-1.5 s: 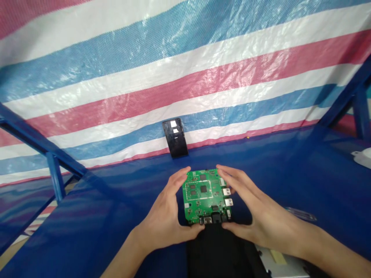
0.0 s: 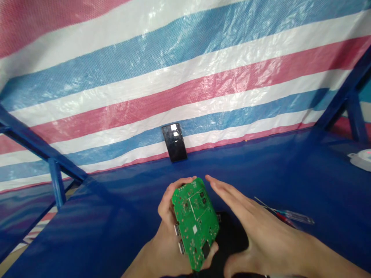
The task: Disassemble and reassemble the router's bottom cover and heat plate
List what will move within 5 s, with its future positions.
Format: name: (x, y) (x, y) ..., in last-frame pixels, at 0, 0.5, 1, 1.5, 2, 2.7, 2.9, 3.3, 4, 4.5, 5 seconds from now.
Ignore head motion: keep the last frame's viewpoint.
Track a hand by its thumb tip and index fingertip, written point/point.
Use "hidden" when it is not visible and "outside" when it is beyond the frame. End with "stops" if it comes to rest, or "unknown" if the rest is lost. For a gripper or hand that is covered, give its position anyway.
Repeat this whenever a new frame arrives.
green circuit board: (195, 222) (207, 213) (211, 201) (211, 205) (210, 206) (209, 208) (210, 207) (210, 209) (218, 222) (200, 220) (200, 212)
left hand: (214, 240)/(174, 184) (216, 252)/(182, 178) (204, 224)/(188, 174) (205, 227)/(190, 183) (203, 224)/(203, 198) (202, 224)/(204, 202) (203, 224)/(204, 203) (200, 224)/(207, 206) (203, 220)/(210, 202) (222, 263)/(181, 179) (215, 256)/(179, 177)
right hand: (228, 277)/(206, 182) (222, 237)/(214, 174) (224, 221)/(218, 169) (225, 223)/(215, 175) (225, 224)/(212, 194) (225, 223)/(214, 201) (225, 224)/(213, 197) (228, 224)/(207, 188) (219, 247)/(225, 202) (226, 243)/(208, 192) (225, 232)/(214, 198)

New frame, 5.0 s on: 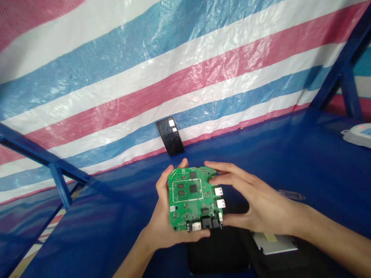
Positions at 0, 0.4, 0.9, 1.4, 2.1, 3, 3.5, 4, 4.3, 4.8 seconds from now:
green circuit board: (194, 198) (195, 199) (196, 194) (198, 198) (202, 196) (206, 214) (205, 215) (205, 217) (205, 220) (208, 220)
left hand: (209, 235)/(172, 168) (204, 224)/(173, 167) (204, 221)/(176, 166) (210, 230)/(177, 167) (204, 266)/(175, 188) (198, 250)/(184, 185) (194, 255)/(186, 188) (190, 251)/(188, 193) (190, 252)/(190, 202) (191, 250)/(192, 208)
right hand: (220, 215)/(208, 185) (220, 207)/(213, 194) (222, 199)/(211, 183) (224, 202)/(208, 171) (228, 204)/(214, 169) (227, 220)/(210, 187) (225, 221)/(211, 187) (226, 228)/(207, 190) (226, 234)/(207, 197) (223, 186)/(216, 186)

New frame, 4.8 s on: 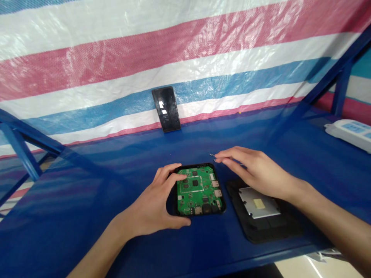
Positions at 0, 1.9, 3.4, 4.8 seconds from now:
black bottom cover with heat plate: (261, 208) (215, 180) (209, 201) (208, 196)
left hand: (185, 217)/(188, 180) (230, 227)/(199, 148) (199, 241)/(198, 171) (205, 237)/(208, 177)
right hand: (225, 160)/(215, 161) (227, 251)/(210, 111) (237, 237)/(210, 168) (289, 189)/(295, 189)

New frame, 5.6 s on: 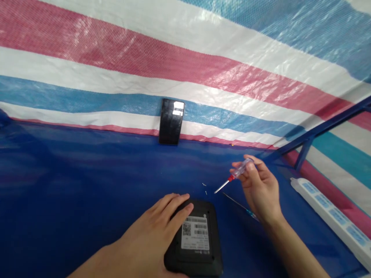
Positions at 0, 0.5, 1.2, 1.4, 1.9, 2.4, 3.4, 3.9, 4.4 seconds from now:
clear-handled screwdriver with red collar: (234, 176) (224, 179) (229, 191) (229, 191) (225, 195) (226, 197) (225, 189) stops
small silver screw: (206, 193) (206, 193) (206, 210) stops
left hand: outside/(192, 208) outside/(191, 210) (183, 271)/(192, 204) (184, 271)/(192, 205) (186, 271)/(193, 205) (183, 275)/(191, 204) (180, 257)/(192, 204) (182, 251)/(191, 204) (185, 252)/(192, 205)
right hand: (247, 162)/(245, 158) (234, 168)/(240, 162) (242, 180)/(246, 170) (245, 180)/(249, 171) (240, 186)/(245, 177) (242, 189)/(247, 179) (239, 177)/(238, 167) (245, 177)/(243, 167) (239, 178)/(242, 169)

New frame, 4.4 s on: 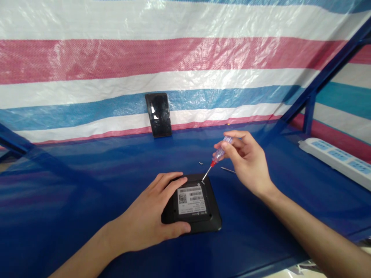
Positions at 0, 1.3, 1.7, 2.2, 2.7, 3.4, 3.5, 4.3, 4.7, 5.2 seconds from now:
black bottom cover with heat plate: (191, 202) (191, 202) (191, 202) (191, 202) (191, 202) (189, 200) (185, 194) (184, 188) stops
clear-handled screwdriver with red collar: (216, 160) (217, 163) (217, 163) (216, 170) (218, 155) (214, 154) (213, 154) (217, 171) (212, 176) (212, 176)
small silver screw: (201, 163) (201, 163) (201, 163) (201, 163) (201, 163) (201, 163) (201, 163) (202, 192) (200, 197) (199, 195)
left hand: (186, 222)/(188, 181) (185, 219)/(188, 182) (186, 220)/(188, 181) (185, 221)/(187, 181) (186, 222)/(187, 181) (182, 243)/(183, 173) (180, 234)/(179, 169) (179, 223)/(176, 165) (175, 216)/(175, 166) (173, 214)/(175, 165)
right hand: (220, 142)/(225, 136) (223, 153)/(229, 141) (224, 157)/(231, 142) (220, 171)/(224, 156) (223, 153)/(228, 141) (219, 148)/(223, 139) (218, 149)/(222, 139) (232, 154)/(233, 143) (225, 160)/(226, 151) (227, 161)/(229, 150)

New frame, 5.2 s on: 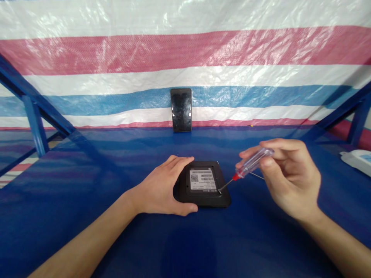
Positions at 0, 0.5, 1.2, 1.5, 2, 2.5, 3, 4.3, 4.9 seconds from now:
black bottom cover with heat plate: (203, 183) (202, 179) (201, 180) (203, 183) (207, 190) (207, 190) (212, 195) (215, 190) (215, 190)
clear-handled screwdriver with red collar: (241, 173) (244, 170) (235, 168) (235, 169) (237, 174) (244, 167) (236, 151) (224, 175) (221, 183)
small silver screw: (220, 192) (220, 188) (219, 191) (221, 195) (226, 203) hidden hidden hidden hidden
small silver screw: (218, 162) (218, 162) (218, 162) (218, 162) (218, 162) (218, 162) (218, 162) (200, 191) (200, 195)
left hand: (191, 206)/(195, 160) (191, 202)/(192, 158) (190, 203)/(193, 161) (191, 207)/(195, 163) (194, 219)/(200, 169) (196, 220)/(201, 168) (202, 229)/(203, 172) (215, 230)/(205, 166) (215, 230)/(202, 166)
right hand: (260, 159)/(264, 148) (268, 156)/(272, 146) (243, 147)/(246, 143) (238, 149)/(243, 145) (234, 151)/(243, 151) (244, 146)/(259, 141) (244, 143)/(259, 140) (240, 162)/(252, 157) (237, 178)/(253, 168)

